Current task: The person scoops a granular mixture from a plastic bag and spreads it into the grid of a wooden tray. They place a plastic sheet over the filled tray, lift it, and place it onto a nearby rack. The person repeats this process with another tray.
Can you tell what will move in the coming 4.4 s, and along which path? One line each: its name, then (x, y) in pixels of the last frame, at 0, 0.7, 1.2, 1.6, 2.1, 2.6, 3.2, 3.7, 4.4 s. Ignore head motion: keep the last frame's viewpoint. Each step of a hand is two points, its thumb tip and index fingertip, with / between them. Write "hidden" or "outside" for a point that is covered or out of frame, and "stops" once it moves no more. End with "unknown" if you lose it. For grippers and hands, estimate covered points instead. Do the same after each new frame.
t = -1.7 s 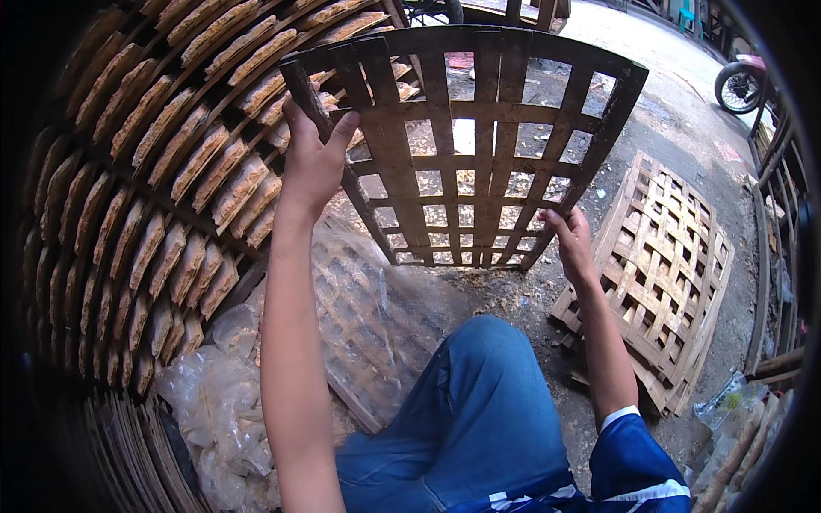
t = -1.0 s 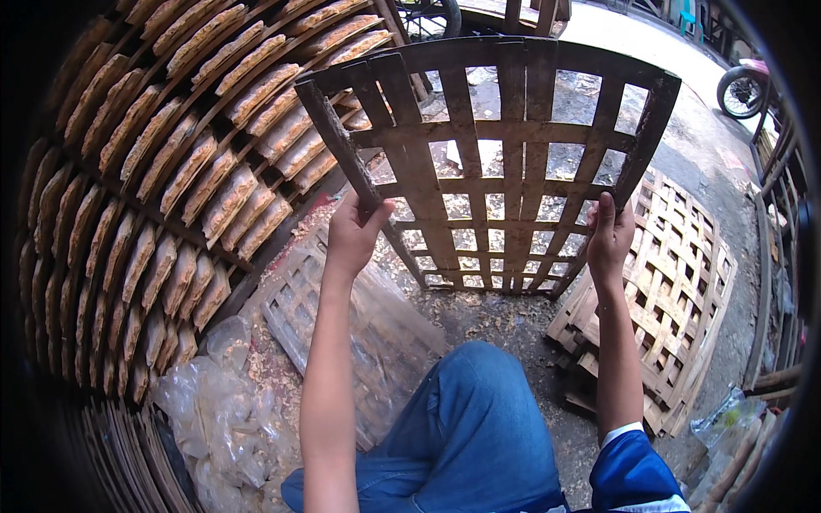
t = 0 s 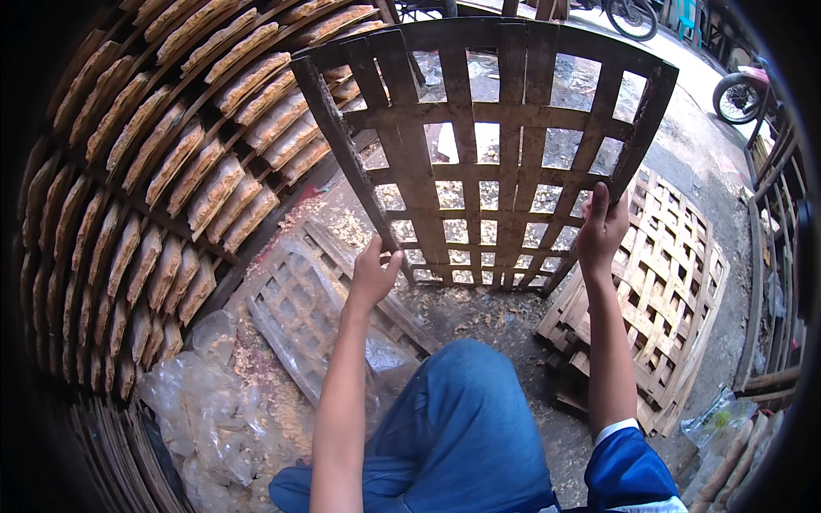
left hand: (401, 251)/(393, 242) (411, 251)/(392, 235) (413, 260)/(400, 250) (414, 263)/(401, 246) (412, 254)/(399, 249) (402, 263)/(382, 239) (400, 251)/(394, 240) (400, 254)/(393, 238) (409, 267)/(405, 253)

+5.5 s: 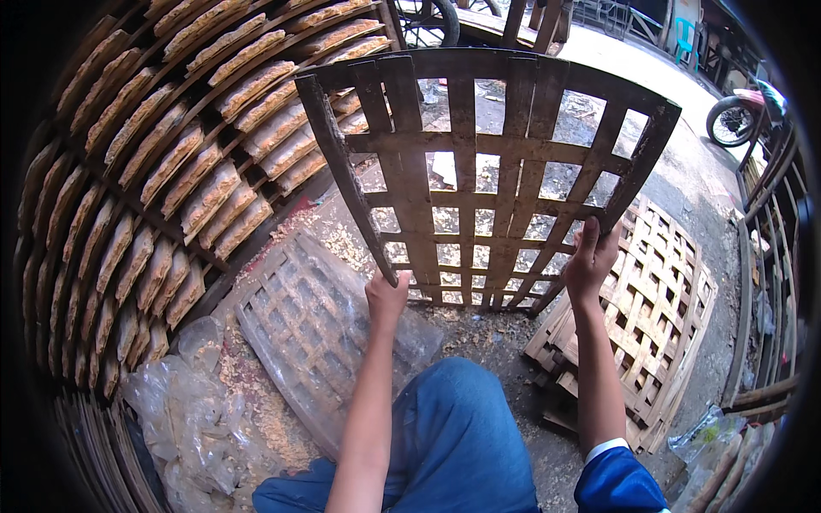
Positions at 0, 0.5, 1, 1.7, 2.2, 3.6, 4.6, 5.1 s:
woven bamboo lattice tray: (480, 196) (477, 198) (475, 199) (476, 193) (479, 181) (275, 310) (327, 335) (325, 330)
left hand: (405, 275)/(394, 271) (362, 183)/(358, 169) (362, 193)/(354, 172) (382, 220)/(373, 207) (396, 242)/(391, 236) (263, 382)/(256, 370) (282, 375)/(290, 388) (255, 338)/(256, 340)
right hand: (591, 217)/(588, 216) (590, 217)/(588, 214) (585, 215)/(585, 212) (579, 212)/(576, 212) (561, 226)/(561, 224) (346, 267)/(361, 247) (380, 300)/(393, 287) (378, 296)/(387, 287)

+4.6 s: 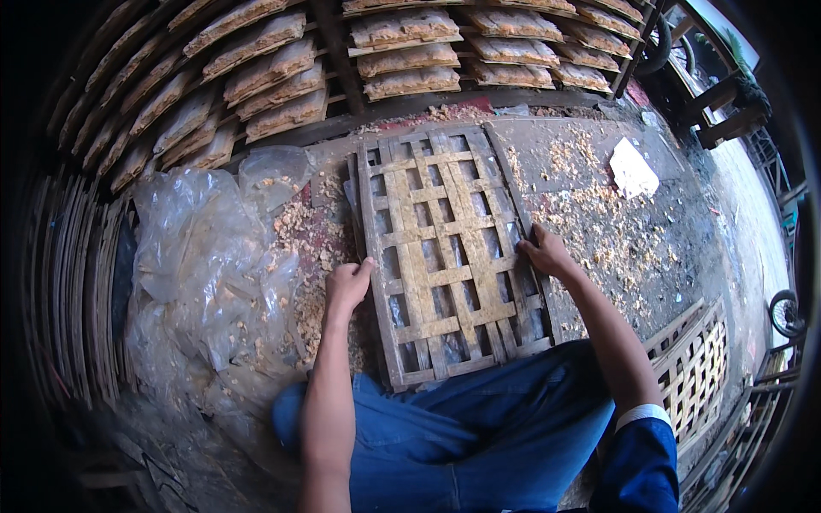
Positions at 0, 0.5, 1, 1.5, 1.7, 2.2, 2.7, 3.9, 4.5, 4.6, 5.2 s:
left hand: (367, 258)/(364, 276) (349, 200)/(346, 202) (346, 176)/(344, 178) (352, 252)/(334, 236) (381, 305)/(365, 288) (386, 321)/(371, 310) (387, 303)/(375, 291) (388, 304)/(377, 297) (379, 305)/(370, 299) stops
right hand: (518, 243)/(532, 238) (525, 239)/(534, 236) (527, 237)/(528, 231) (522, 238)/(533, 216) (524, 252)/(537, 246) (531, 257)/(540, 251) (396, 268)/(399, 255) (401, 270)/(405, 265) (567, 234)/(561, 228) (560, 234)/(554, 229) (525, 248)/(524, 243)

